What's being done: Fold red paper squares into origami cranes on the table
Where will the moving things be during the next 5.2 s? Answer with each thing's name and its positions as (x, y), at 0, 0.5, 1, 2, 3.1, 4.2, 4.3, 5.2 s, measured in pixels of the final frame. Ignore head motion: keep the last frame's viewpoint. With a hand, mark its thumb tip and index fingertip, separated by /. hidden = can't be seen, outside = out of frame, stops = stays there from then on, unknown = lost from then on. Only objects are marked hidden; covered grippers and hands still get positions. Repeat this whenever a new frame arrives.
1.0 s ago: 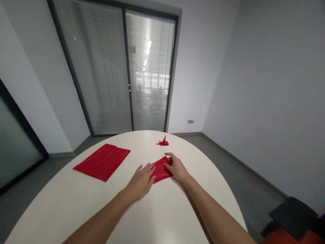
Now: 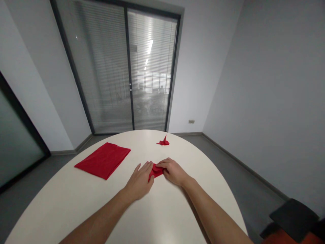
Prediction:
left hand: (152, 176)/(155, 164) (152, 176)/(153, 164) (152, 177)/(153, 164) (150, 174)/(152, 164) (150, 174)/(153, 165) (149, 170)/(153, 167) (148, 169)/(153, 168) (144, 163)/(148, 160)
right hand: (166, 171)/(154, 168) (151, 174)/(152, 164) (160, 171)/(161, 161) (158, 174)/(153, 166) (157, 171)/(155, 173) (155, 169)/(153, 170) (155, 169)/(153, 170) (159, 168)/(157, 151)

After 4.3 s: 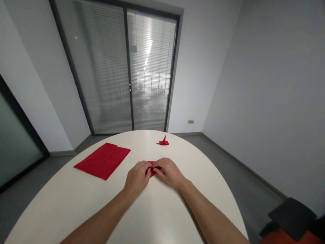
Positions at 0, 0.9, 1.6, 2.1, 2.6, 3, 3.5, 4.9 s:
left hand: (148, 169)/(153, 168) (144, 163)/(148, 159) (144, 166)/(147, 159) (151, 174)/(156, 166) (149, 173)/(153, 164) (150, 174)/(154, 165) (153, 174)/(155, 165) (153, 175)/(155, 168)
right hand: (155, 169)/(153, 169) (159, 167)/(157, 150) (154, 178)/(149, 171) (156, 172)/(153, 162) (155, 173)/(157, 161) (163, 171)/(160, 161) (160, 174)/(156, 162) (156, 179)/(155, 165)

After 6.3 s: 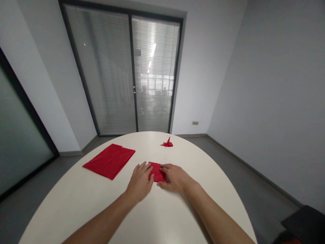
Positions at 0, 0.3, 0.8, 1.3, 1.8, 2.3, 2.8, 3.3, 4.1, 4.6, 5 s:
left hand: (152, 175)/(154, 167) (154, 180)/(157, 169) (153, 178)/(155, 175) (150, 173)/(153, 175) (149, 173)/(149, 177) (148, 176)/(154, 174) (155, 181)/(162, 180) (151, 182)/(162, 176) (153, 179)/(157, 170) stops
right hand: (158, 184)/(159, 171) (160, 184)/(158, 174) (161, 176)/(163, 179) (163, 171)/(159, 167) (164, 172)/(159, 163) (163, 174)/(157, 173) (165, 172)/(160, 171) (162, 179)/(158, 170) (162, 179)/(158, 172) (163, 175)/(159, 173) (161, 176)/(158, 176)

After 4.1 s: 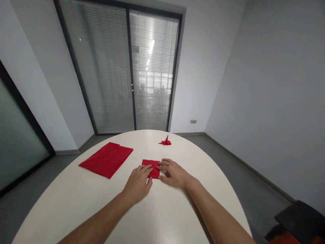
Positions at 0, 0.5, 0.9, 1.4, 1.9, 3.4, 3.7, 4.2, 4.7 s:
left hand: (150, 177)/(154, 169) (151, 178)/(154, 168) (151, 178)/(154, 168) (149, 172)/(153, 169) (146, 171)/(151, 168) (152, 180)/(154, 167) (151, 179)/(154, 167) (153, 178)/(155, 165) (154, 180)/(154, 168)
right hand: (160, 178)/(155, 170) (160, 174)/(156, 172) (158, 175)/(156, 174) (160, 171)/(159, 173) (161, 171)/(157, 172) (159, 175)/(159, 177) (156, 181)/(153, 172) (156, 182)/(153, 168) (162, 175)/(166, 176)

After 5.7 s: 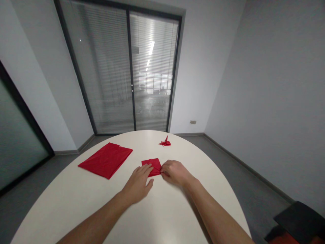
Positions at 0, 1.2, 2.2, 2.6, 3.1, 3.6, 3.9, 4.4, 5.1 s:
left hand: (152, 179)/(154, 168) (143, 175)/(150, 169) (150, 174)/(152, 169) (150, 171)/(151, 175) (151, 175)/(150, 177) (150, 175)/(152, 174) (150, 175)/(152, 175) (149, 174)/(152, 176) (146, 173)/(150, 173)
right hand: (164, 173)/(162, 175) (164, 172)/(161, 172) (162, 175)/(159, 174) (163, 175)/(159, 176) (161, 172)/(159, 174) (159, 173)/(157, 174) (156, 174)/(155, 176) (156, 179)/(153, 170) (161, 173)/(155, 156)

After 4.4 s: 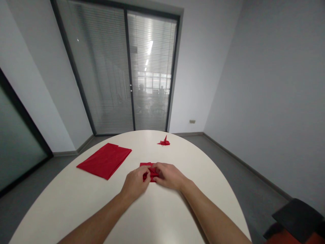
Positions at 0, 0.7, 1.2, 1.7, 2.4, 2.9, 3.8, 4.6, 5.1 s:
partly folded red paper square: (150, 172) (152, 170) (151, 171) (151, 174) (151, 179) (150, 178) (149, 180) (150, 179) (152, 171)
left hand: (147, 173)/(151, 176) (145, 173)/(149, 173) (143, 169)/(145, 170) (143, 167)/(144, 166) (144, 168)/(144, 168) (144, 166)/(145, 162) (142, 164)/(142, 162) (142, 166)/(146, 159) (148, 175)/(152, 166)
right hand: (155, 179)/(152, 170) (160, 173)/(153, 156) (158, 171)/(156, 159) (157, 167)/(155, 160) (155, 169)/(155, 168) (158, 172)/(150, 165) (157, 173)/(150, 164) (152, 179)/(148, 171) (154, 173)/(148, 168)

